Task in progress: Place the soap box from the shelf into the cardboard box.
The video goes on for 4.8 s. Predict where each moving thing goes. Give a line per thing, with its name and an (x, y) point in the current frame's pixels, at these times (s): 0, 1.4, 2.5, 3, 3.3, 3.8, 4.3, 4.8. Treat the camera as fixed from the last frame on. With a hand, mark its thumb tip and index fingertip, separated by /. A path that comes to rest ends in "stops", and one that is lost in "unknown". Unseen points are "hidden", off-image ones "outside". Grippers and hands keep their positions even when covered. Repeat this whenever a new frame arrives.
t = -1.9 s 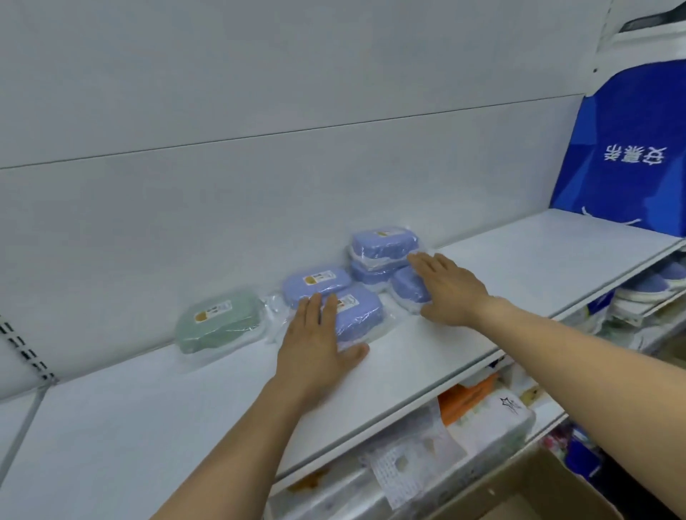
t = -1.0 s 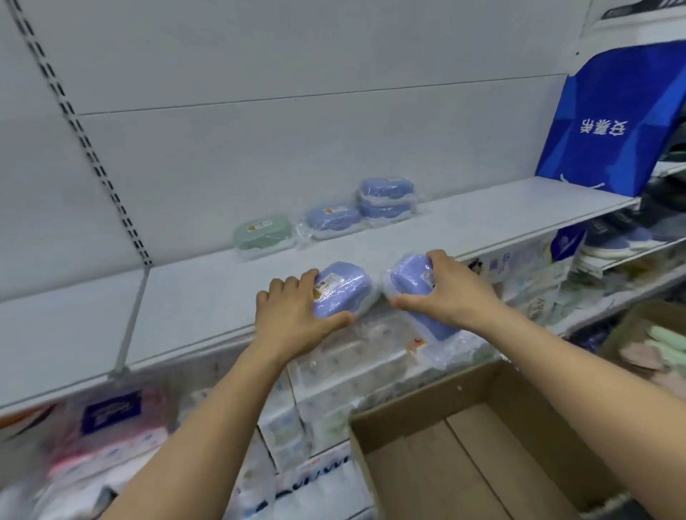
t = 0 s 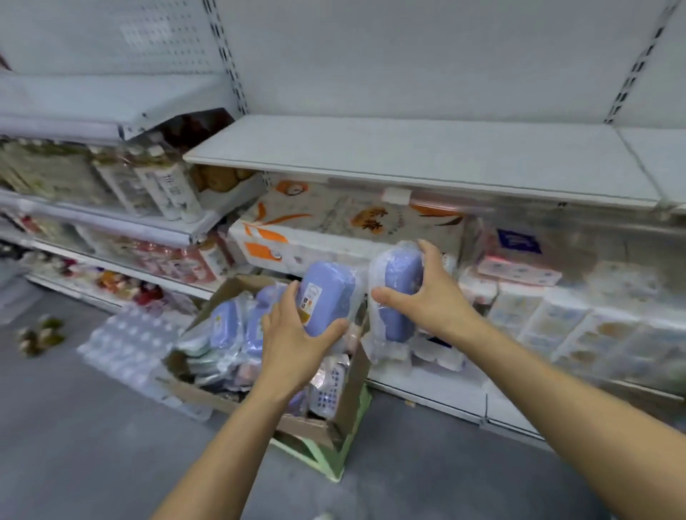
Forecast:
blue soap box in plastic wrap: (399, 289) (324, 379) stops
blue soap box in plastic wrap: outside outside outside outside outside outside outside (612, 314)
left hand: (344, 318)/(297, 279) (327, 324)/(311, 292) outside outside outside outside outside outside/(557, 281)
right hand: (372, 290)/(418, 235) (349, 331)/(362, 305) outside outside outside outside outside outside

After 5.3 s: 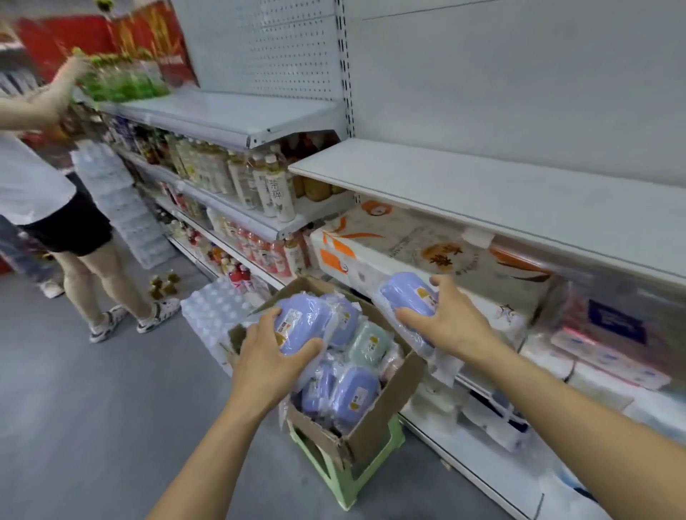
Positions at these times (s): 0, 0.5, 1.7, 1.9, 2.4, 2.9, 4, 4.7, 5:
blue soap box in plastic wrap: (300, 325) (279, 262) hidden hidden hidden hidden hidden hidden hidden
blue soap box in plastic wrap: (412, 299) (332, 261) hidden hidden hidden hidden hidden hidden hidden
green soap box in plastic wrap: outside outside outside outside outside outside outside outside (549, 372)
left hand: (321, 339)/(282, 302) (286, 261)/(270, 256) (311, 252)/(315, 238) (322, 240)/(331, 218) outside outside outside outside (584, 406)/(519, 322)
right hand: (398, 309)/(430, 275) (323, 260)/(345, 252) (329, 257)/(343, 243) (352, 258)/(375, 244) outside unknown

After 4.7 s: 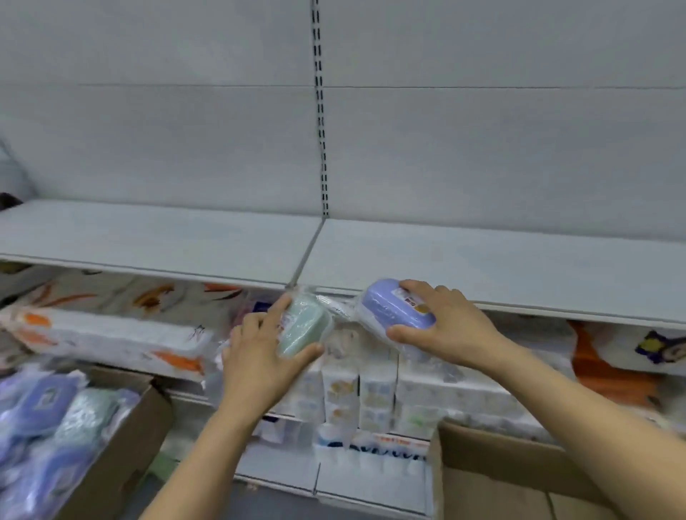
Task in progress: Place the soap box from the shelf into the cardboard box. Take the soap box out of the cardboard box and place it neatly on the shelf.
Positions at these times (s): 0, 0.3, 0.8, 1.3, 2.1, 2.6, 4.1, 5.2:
blue soap box in plastic wrap: (398, 307) (193, 347) (33, 425) (59, 432) (74, 438) (81, 447) outside outside
green soap box in plastic wrap: (301, 325) (106, 383) outside outside outside (4, 440) stops
blue soap box in plastic wrap: (45, 404) (45, 404) (45, 404) (45, 404) (45, 404) (53, 407) (261, 464) (567, 510)
left hand: (322, 343)/(287, 293) (105, 401)/(70, 353) outside outside outside (54, 381)/(61, 370) (194, 469)/(218, 449) (573, 505)/(571, 505)
right hand: (389, 329)/(396, 280) (146, 382)/(193, 316) outside/(37, 394) (12, 431)/(60, 393) (16, 411)/(76, 387) (18, 423)/(84, 398) outside outside

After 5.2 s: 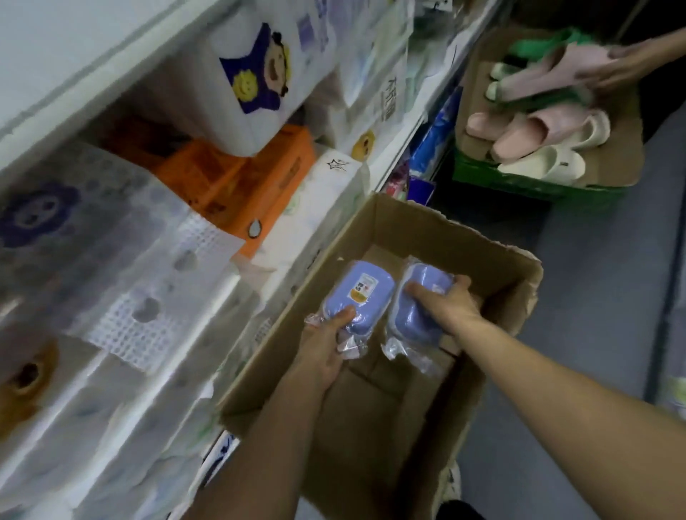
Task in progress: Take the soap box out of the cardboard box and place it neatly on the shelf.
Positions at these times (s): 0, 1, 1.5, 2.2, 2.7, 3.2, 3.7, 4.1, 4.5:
blue soap box in plastic wrap: (420, 303) (409, 290) (418, 299) stops
blue soap box in plastic wrap: (359, 297) (374, 271) (378, 278) stops
large open brown cardboard box: (381, 365) (381, 365) (381, 365) (413, 366) (407, 367) stops
left hand: (358, 314)/(357, 311) (381, 289)/(361, 285) (354, 406)/(317, 366) outside/(323, 514) outside unknown
right hand: (409, 279)/(454, 277) (409, 281)/(426, 267) (437, 399)/(422, 360) (514, 414)/(484, 429) outside/(367, 519) unknown

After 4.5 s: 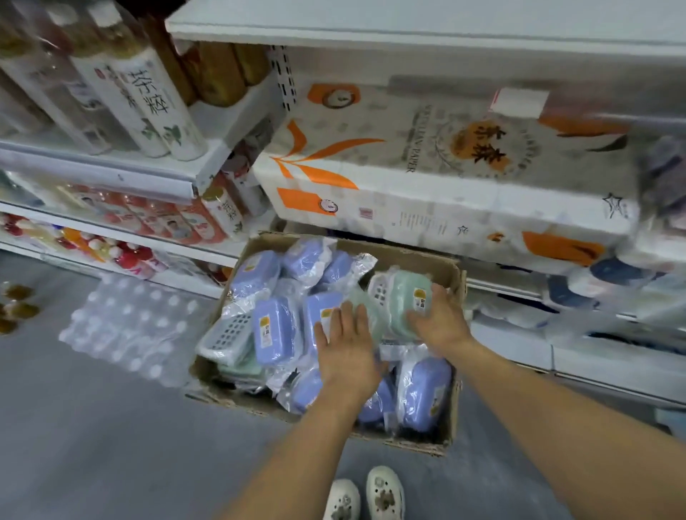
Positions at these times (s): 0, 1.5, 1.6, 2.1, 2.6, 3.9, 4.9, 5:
green soap box in plastic wrap: (362, 318) outside outside outside outside outside outside outside
green soap box in plastic wrap: (408, 303) outside outside outside outside outside stops
left hand: (387, 352)/(356, 299) outside outside outside outside outside outside outside
right hand: (402, 313)/(424, 293) outside outside outside outside outside outside outside

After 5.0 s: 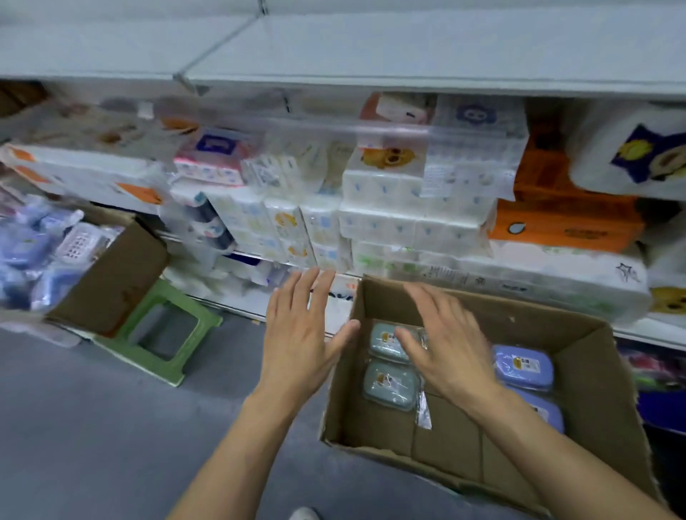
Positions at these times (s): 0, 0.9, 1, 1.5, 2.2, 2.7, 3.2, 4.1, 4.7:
blue soap box in plastic wrap: outside outside outside outside outside outside (5, 215) (318, 294) (445, 335)
blue soap box in plastic wrap: (21, 249) (21, 249) (21, 249) (21, 249) (18, 247) (24, 231) (61, 219) (417, 362) (529, 359)
left hand: (354, 318)/(328, 274) outside outside outside outside outside (3, 223)/(10, 194) (311, 316)/(329, 259) (445, 361)/(444, 306)
right hand: (397, 329)/(405, 285) outside/(13, 200) outside outside/(4, 201) outside/(45, 233) (3, 229)/(52, 219) (40, 219)/(95, 201) (384, 379)/(466, 360) (532, 388)/(546, 330)

